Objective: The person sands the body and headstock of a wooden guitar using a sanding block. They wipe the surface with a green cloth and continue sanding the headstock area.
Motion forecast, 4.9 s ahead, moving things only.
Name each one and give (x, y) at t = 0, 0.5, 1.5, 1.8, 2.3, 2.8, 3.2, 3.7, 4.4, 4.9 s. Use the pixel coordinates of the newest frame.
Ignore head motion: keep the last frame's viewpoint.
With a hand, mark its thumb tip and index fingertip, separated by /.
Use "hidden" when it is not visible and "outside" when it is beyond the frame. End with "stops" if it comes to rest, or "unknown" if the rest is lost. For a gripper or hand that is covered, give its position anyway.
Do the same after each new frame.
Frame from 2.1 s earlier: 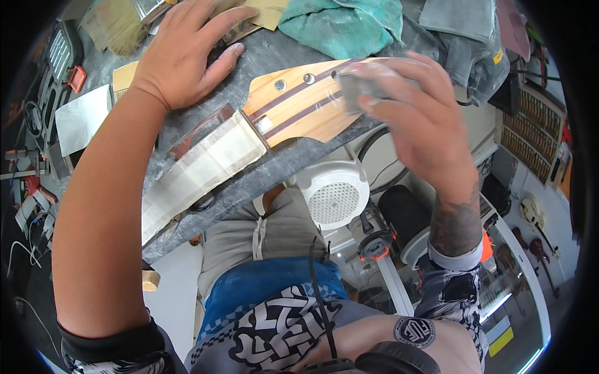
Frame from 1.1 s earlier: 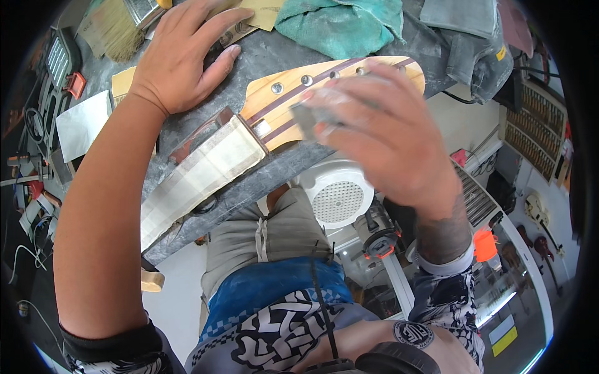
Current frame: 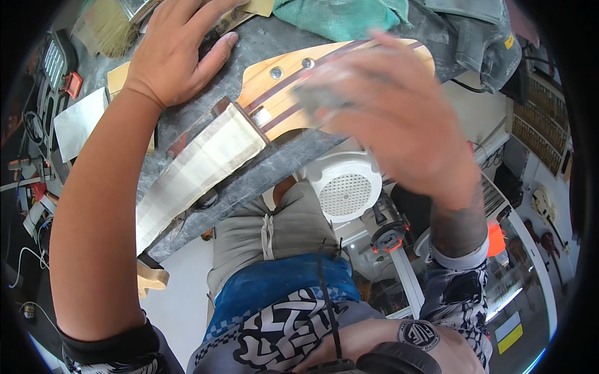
grey sanding block: (323, 99) (316, 109) (376, 69) (363, 74) (373, 73) (366, 77) (317, 106) (324, 100) (377, 81) (344, 88)
left hand: (225, 38)/outside (225, 39)/outside (225, 39)/outside (224, 38)/outside (225, 38)/outside (224, 39)/outside (224, 39)/outside (221, 39)/outside (217, 41)/outside (213, 42)/outside
right hand: (371, 112)/(355, 105) (366, 113)/(349, 108) (383, 103)/(369, 95) (372, 107)/(358, 100) (377, 109)/(359, 101) (374, 112)/(357, 102) (357, 121)/(341, 113) (355, 122)/(341, 113) (382, 117)/(365, 103) (378, 105)/(353, 93)

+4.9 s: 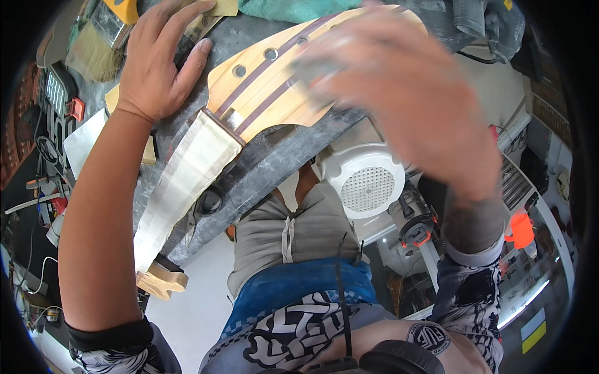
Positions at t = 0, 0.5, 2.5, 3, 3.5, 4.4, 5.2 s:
grey sanding block: (323, 74) (299, 92) (328, 70) (305, 61) (298, 72) (299, 100) (347, 61)
left hand: (195, 51)/(199, 7) (200, 47)/(204, 3) (340, 190)/(327, 183) (312, 180)/(303, 179) (273, 237)/(251, 229) (187, 103)/(188, 116) (189, 102)/(189, 119)
right hand: (366, 87)/(332, 77) (347, 105)/(323, 82) (359, 83)/(323, 76) (340, 76)/(311, 77) (322, 91)/(305, 79) (342, 108)/(309, 110) (356, 95)/(336, 87)

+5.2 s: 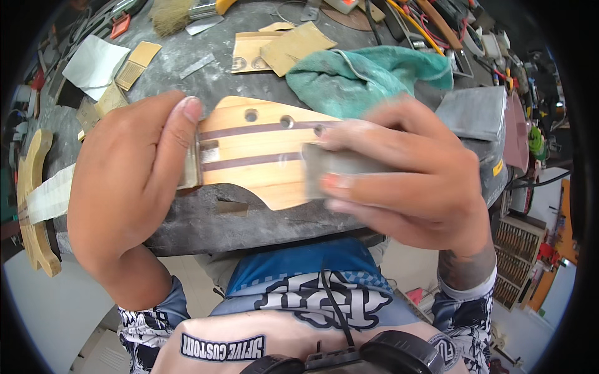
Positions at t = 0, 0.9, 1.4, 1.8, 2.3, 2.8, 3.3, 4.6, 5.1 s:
grey sanding block: (342, 171) (337, 164) (323, 168) (347, 162) (321, 161) (292, 161) (334, 170) (275, 163) (267, 162)
left hand: (194, 105)/(177, 124) (190, 106)/(176, 120) (183, 123)/(175, 111) (190, 122)/(182, 103) (186, 121)/(181, 106) (186, 116)/(180, 106) (194, 112)/(185, 110) (201, 108)/(191, 111) (201, 109)/(194, 114)
right hand: (329, 207)/(320, 186) (329, 204)/(324, 176) (323, 205)/(311, 178) (339, 203)/(330, 176) (321, 201)/(308, 172) (313, 199)/(296, 173) (322, 205)/(305, 182) (274, 203)/(258, 183) (268, 200)/(254, 180)

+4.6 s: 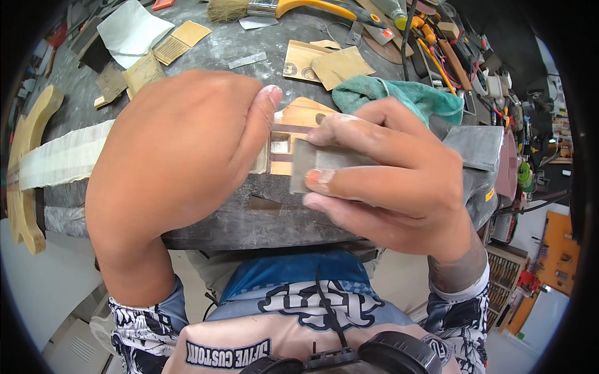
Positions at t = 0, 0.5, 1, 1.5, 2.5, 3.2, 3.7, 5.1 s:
grey sanding block: (329, 165) (323, 164) (322, 162) (318, 162) (354, 161) (311, 135) (309, 125) (305, 126)
left hand: (266, 99)/(243, 101) (265, 101)/(245, 104) (264, 99)/(243, 104) (263, 99)/(240, 103) (259, 104)/(239, 94) (246, 98)/(229, 92) (250, 95)/(232, 100) (248, 99)/(231, 106)
right hand: (317, 203)/(318, 180) (313, 200)/(314, 177) (313, 203)/(310, 175) (312, 202)/(305, 176) (341, 202)/(339, 175) (301, 174)/(298, 150) (311, 168)/(303, 141) (309, 175)/(298, 129)

